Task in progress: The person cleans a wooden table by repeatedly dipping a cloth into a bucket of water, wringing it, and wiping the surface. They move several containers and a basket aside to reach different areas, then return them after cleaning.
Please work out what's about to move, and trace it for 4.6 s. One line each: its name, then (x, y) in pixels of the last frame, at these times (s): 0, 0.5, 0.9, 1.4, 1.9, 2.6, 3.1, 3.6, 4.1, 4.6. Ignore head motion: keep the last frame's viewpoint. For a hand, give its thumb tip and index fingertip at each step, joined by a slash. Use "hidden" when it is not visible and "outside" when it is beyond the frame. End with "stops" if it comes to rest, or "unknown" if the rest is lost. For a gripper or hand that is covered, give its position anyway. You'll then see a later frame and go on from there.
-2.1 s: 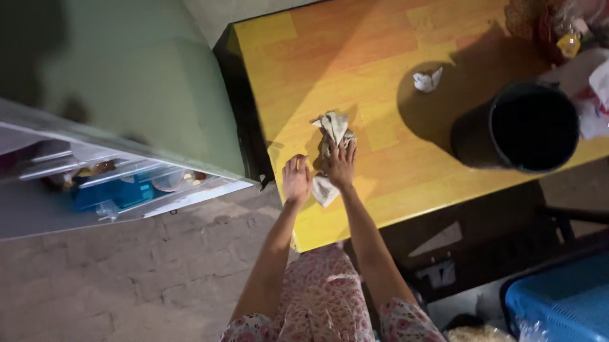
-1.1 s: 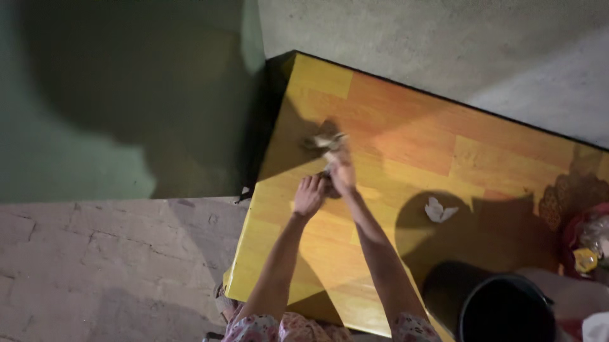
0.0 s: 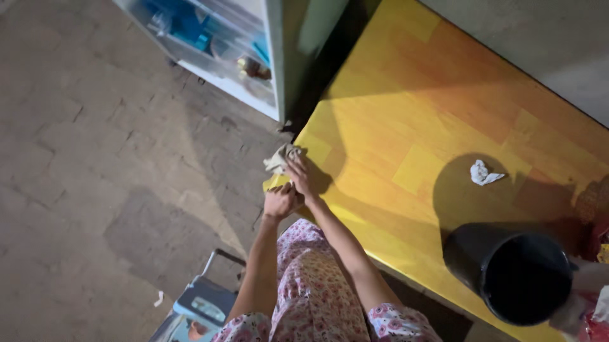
beige cleaning cloth: (284, 161) (305, 156) (333, 137) (367, 152) (346, 130) (386, 99) (381, 83) (387, 126) (361, 176) (342, 236)
left hand: (299, 196)/(294, 192) (304, 177)/(303, 174) (328, 170)/(326, 155) (362, 176)/(367, 154) (331, 166)/(333, 157) (363, 113)/(371, 102) (359, 101)/(366, 83) (369, 135)/(375, 130) (342, 180)/(351, 177) (325, 237)/(330, 236)
right hand: (287, 171)/(281, 163) (305, 173)/(304, 161) (324, 151)/(330, 136) (370, 154)/(381, 139) (346, 145)/(348, 125) (392, 101)/(398, 89) (383, 91)/(388, 80) (388, 133)/(407, 129) (360, 180)/(373, 183) (339, 246)/(355, 249)

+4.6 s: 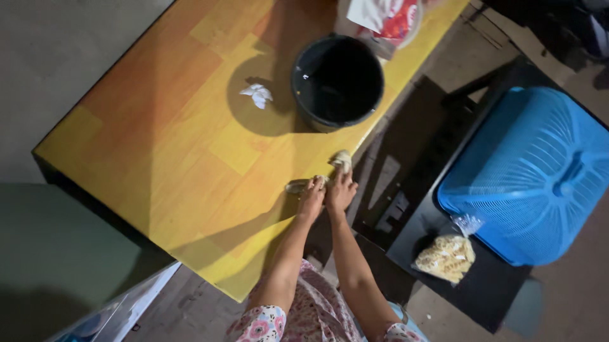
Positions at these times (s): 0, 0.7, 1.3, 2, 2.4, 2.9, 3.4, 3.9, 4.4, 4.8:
beige cleaning cloth: (325, 177) (368, 113) (321, 90) (320, 76) (315, 69) (308, 71) (306, 77) (334, 93) stops
white tub with red tissue pack: (383, 17) (383, 17) (383, 17) (383, 17) (383, 17) (383, 17) (383, 17) (383, 17) outside outside
left hand: (323, 191)/(324, 185) (347, 130)/(343, 119) (311, 104)/(312, 106) (319, 100)/(315, 93) (313, 98)/(309, 95) (317, 85)/(317, 89) (319, 109)/(318, 105) (322, 45)/(320, 46) (320, 28)/(319, 35) (334, 44)/(333, 45)
right hand: (335, 180)/(342, 167) (373, 110)/(376, 97) (324, 99)/(326, 96) (325, 98)/(325, 98) (323, 94)/(323, 95) (329, 92)/(328, 94) (332, 109)/(332, 105) (370, 64)/(368, 71) (386, 42)/(383, 50) (402, 32)/(397, 39)

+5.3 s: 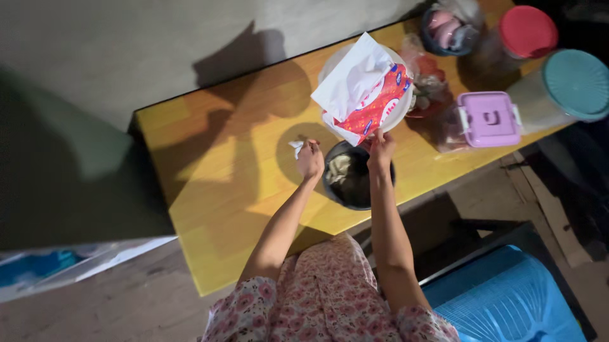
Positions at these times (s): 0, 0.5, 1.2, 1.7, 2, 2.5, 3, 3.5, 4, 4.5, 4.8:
white tub with red tissue pack: (366, 92) (242, 132) (178, 167) stops
box with purple lid: (488, 120) (488, 120) (488, 120) (488, 120) (488, 120) (488, 120) (488, 120) (467, 97) (465, 94) (418, 46) (331, 48)
left hand: (314, 143)/(317, 144) (244, 171)/(246, 172) (205, 207)/(210, 209) (256, 191)/(255, 193) (291, 172)/(287, 167) (364, 144)/(361, 136) (421, 126)/(416, 118) (441, 111)/(426, 109) (432, 106)/(418, 94) (384, 74)/(372, 73) (318, 83)/(309, 85)
right hand: (379, 128)/(372, 128) (274, 156)/(269, 158) (223, 196)/(224, 201) (262, 176)/(272, 171) (309, 165)/(321, 152) (374, 144)/(385, 142) (440, 128)/(435, 131) (460, 122)/(451, 133) (454, 120)/(447, 128) (415, 87)/(411, 96) (350, 82)/(351, 91)

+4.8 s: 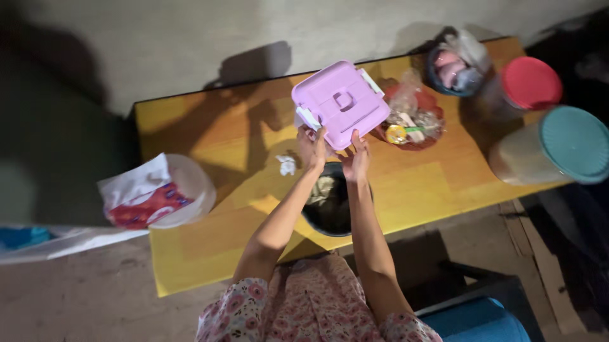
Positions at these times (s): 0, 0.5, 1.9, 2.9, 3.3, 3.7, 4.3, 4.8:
box with purple lid: (340, 104) (224, 103) (153, 74) (158, 84) stops
red basket of small items: (411, 119) (411, 119) (411, 119) (411, 119) (393, 103) (388, 102) (345, 66) (263, 92)
left hand: (324, 129)/(315, 128) (246, 129)/(239, 133) (199, 110)/(201, 119) (334, 117)/(321, 109) (370, 122)/(351, 113) (363, 124)/(347, 117) (323, 116)/(303, 106) (264, 134)/(243, 135)
right hand: (358, 133)/(358, 142) (274, 118)/(276, 124) (203, 98)/(210, 106) (342, 109)/(352, 105) (392, 127)/(412, 129) (397, 134)/(399, 139) (358, 105)/(357, 105) (293, 109)/(290, 106)

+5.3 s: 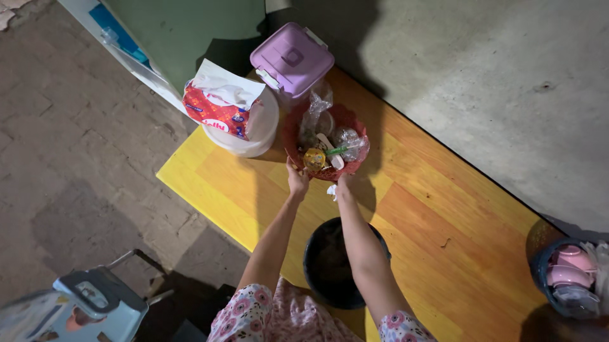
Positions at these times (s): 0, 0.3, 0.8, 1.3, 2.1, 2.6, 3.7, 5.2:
beige cleaning cloth: (333, 255) (333, 255) (333, 255) (333, 255) (353, 245) (362, 239) (346, 239) (355, 248)
red basket of small items: (326, 141) (321, 135) (333, 126) stops
left hand: (307, 168)/(287, 155) (309, 167)/(281, 156) (321, 185)/(317, 180) (319, 227)/(308, 209) (329, 233)/(318, 229) (334, 212)/(337, 209) (352, 233)/(344, 231) (356, 240)/(344, 239)
right hand: (343, 167)/(345, 165) (332, 166)/(332, 167) (334, 202)/(333, 197) (358, 216)/(354, 204) (342, 232)/(338, 220) (357, 225)/(353, 219) (325, 219)/(330, 222) (339, 200)/(343, 219)

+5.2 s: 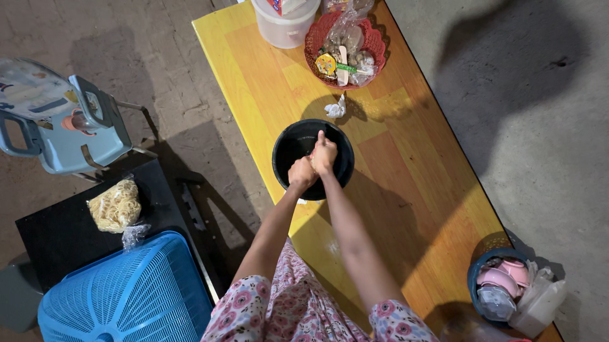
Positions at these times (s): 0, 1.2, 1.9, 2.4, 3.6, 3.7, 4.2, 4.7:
beige cleaning cloth: (313, 160) (303, 147) (373, 205) (358, 192) (270, 112) (274, 109) (288, 127) (276, 177)
black bucket: (313, 160) (324, 163) (388, 230) (395, 239) stops
left hand: (320, 167)/(311, 165) (305, 163)/(291, 150) (369, 221)/(359, 201) (364, 213)/(347, 182) (263, 128)/(249, 123) (269, 132)/(257, 122) (257, 148)/(253, 142) (249, 178)/(249, 173)
right hand: (322, 131)/(318, 147) (354, 156)/(352, 148) (423, 217)/(424, 214) (369, 185)/(367, 183) (278, 117)/(282, 102) (274, 119)/(278, 101) (277, 136)/(272, 128) (280, 178)/(273, 172)

